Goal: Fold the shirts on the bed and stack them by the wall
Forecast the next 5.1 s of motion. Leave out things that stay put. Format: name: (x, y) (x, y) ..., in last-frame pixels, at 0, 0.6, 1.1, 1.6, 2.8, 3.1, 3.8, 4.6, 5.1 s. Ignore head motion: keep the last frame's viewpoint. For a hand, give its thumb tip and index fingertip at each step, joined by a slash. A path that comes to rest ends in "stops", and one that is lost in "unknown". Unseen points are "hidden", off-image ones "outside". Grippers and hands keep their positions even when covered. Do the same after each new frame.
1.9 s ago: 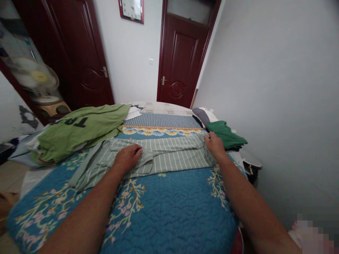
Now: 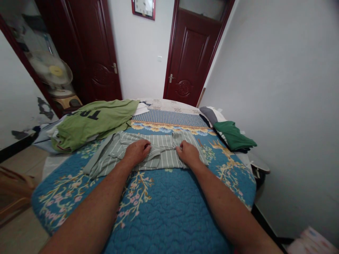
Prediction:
grey-green striped polo shirt: (150, 153) (151, 153) (148, 151) (148, 152) (146, 152) (146, 150) (144, 150) (146, 152) (144, 153)
left hand: (150, 146)/(150, 145) (150, 146)/(150, 146) (184, 160)/(180, 149) (182, 143)/(177, 138) (174, 157)/(173, 147) (182, 150)/(183, 144) (178, 153)/(174, 142) (179, 154)/(175, 143) (167, 159)/(163, 148)
right hand: (178, 147)/(181, 147) (178, 146)/(176, 147) (191, 141)/(185, 138) (191, 145)/(186, 142) (182, 147)/(181, 142) (180, 149)/(179, 141) (180, 137)/(185, 134) (187, 155)/(191, 147) (190, 156)/(192, 148)

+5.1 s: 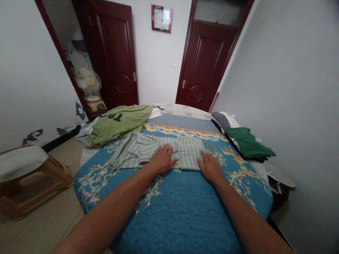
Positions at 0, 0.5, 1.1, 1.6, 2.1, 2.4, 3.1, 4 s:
grey-green striped polo shirt: (156, 152) (162, 153) (158, 152) (148, 151) stops
left hand: (177, 160)/(173, 149) (161, 146)/(163, 145) (157, 137)/(161, 140) (158, 142)/(158, 139) (153, 146)/(156, 136) (154, 147)/(157, 140) (155, 147)/(159, 144) (161, 150)/(160, 142)
right hand: (199, 159)/(201, 152) (202, 150)/(203, 153) (181, 133)/(184, 134) (166, 142)/(165, 145) (164, 156)/(165, 147) (173, 148)/(171, 142) (160, 146)/(164, 140) (167, 138)/(173, 136)

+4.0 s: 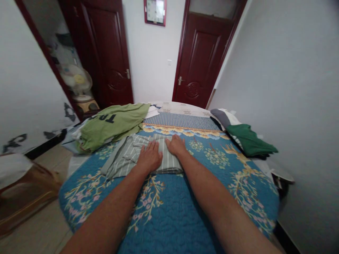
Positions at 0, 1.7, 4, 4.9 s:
grey-green striped polo shirt: (146, 155) (146, 155) (172, 154) (168, 152)
left hand: (161, 152)/(159, 143) (150, 151)/(153, 146) (158, 143)/(160, 145) (162, 156)/(158, 152)

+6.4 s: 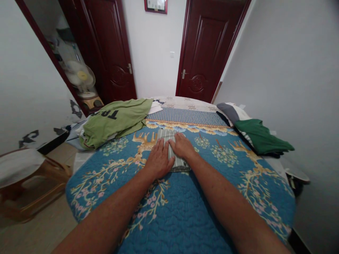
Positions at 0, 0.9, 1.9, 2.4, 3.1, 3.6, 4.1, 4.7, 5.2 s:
grey-green striped polo shirt: (173, 150) (172, 151) (170, 150) (171, 150) (171, 147) (182, 135) (185, 150) stops
left hand: (173, 157)/(168, 142) (170, 155)/(167, 143) (167, 135)/(162, 131) (169, 161)/(167, 146) (171, 165)/(170, 146) (167, 138)/(171, 135) (163, 142)/(160, 139) (173, 151)/(174, 147) (170, 147)/(163, 134)
right hand: (170, 140)/(175, 134) (174, 143)/(176, 137) (174, 159)/(176, 146) (176, 158)/(178, 146) (181, 151)/(176, 143) (206, 135)/(204, 129) (209, 141)/(206, 140) (194, 148)/(192, 144) (202, 145)/(206, 152)

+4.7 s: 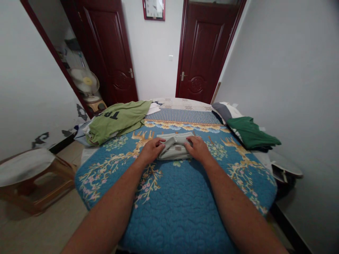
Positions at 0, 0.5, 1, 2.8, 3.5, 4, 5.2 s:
left hand: (166, 146)/(167, 143) (164, 143)/(158, 132) (164, 141)/(161, 141) (163, 148)/(160, 143) (189, 142)/(186, 143) (185, 140)/(182, 145) (188, 141)/(190, 137)
right hand: (185, 143)/(184, 140) (193, 141)/(197, 148) (193, 140)/(192, 143) (190, 143)/(192, 131) (191, 142)/(191, 139) (197, 137)/(195, 136) (193, 138)/(191, 139)

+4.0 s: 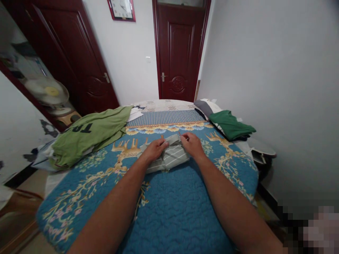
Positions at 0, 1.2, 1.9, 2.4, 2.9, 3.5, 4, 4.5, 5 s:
grey-green striped polo shirt: (168, 154) (166, 156) (164, 155) stops
left hand: (170, 143)/(168, 149) (174, 144)/(175, 140) (150, 149)/(149, 150) (147, 148)/(149, 145) (160, 155)/(157, 144) (157, 153)/(150, 144) (140, 148)/(135, 144) (149, 152)/(148, 146) (149, 149)/(145, 143)
right hand: (182, 138)/(181, 137) (179, 140)/(177, 141) (170, 143)/(169, 145) (169, 144)/(169, 136) (164, 149)/(165, 140) (166, 150)/(169, 140) (185, 141)/(185, 137) (178, 147)/(178, 148) (177, 147)/(178, 147)

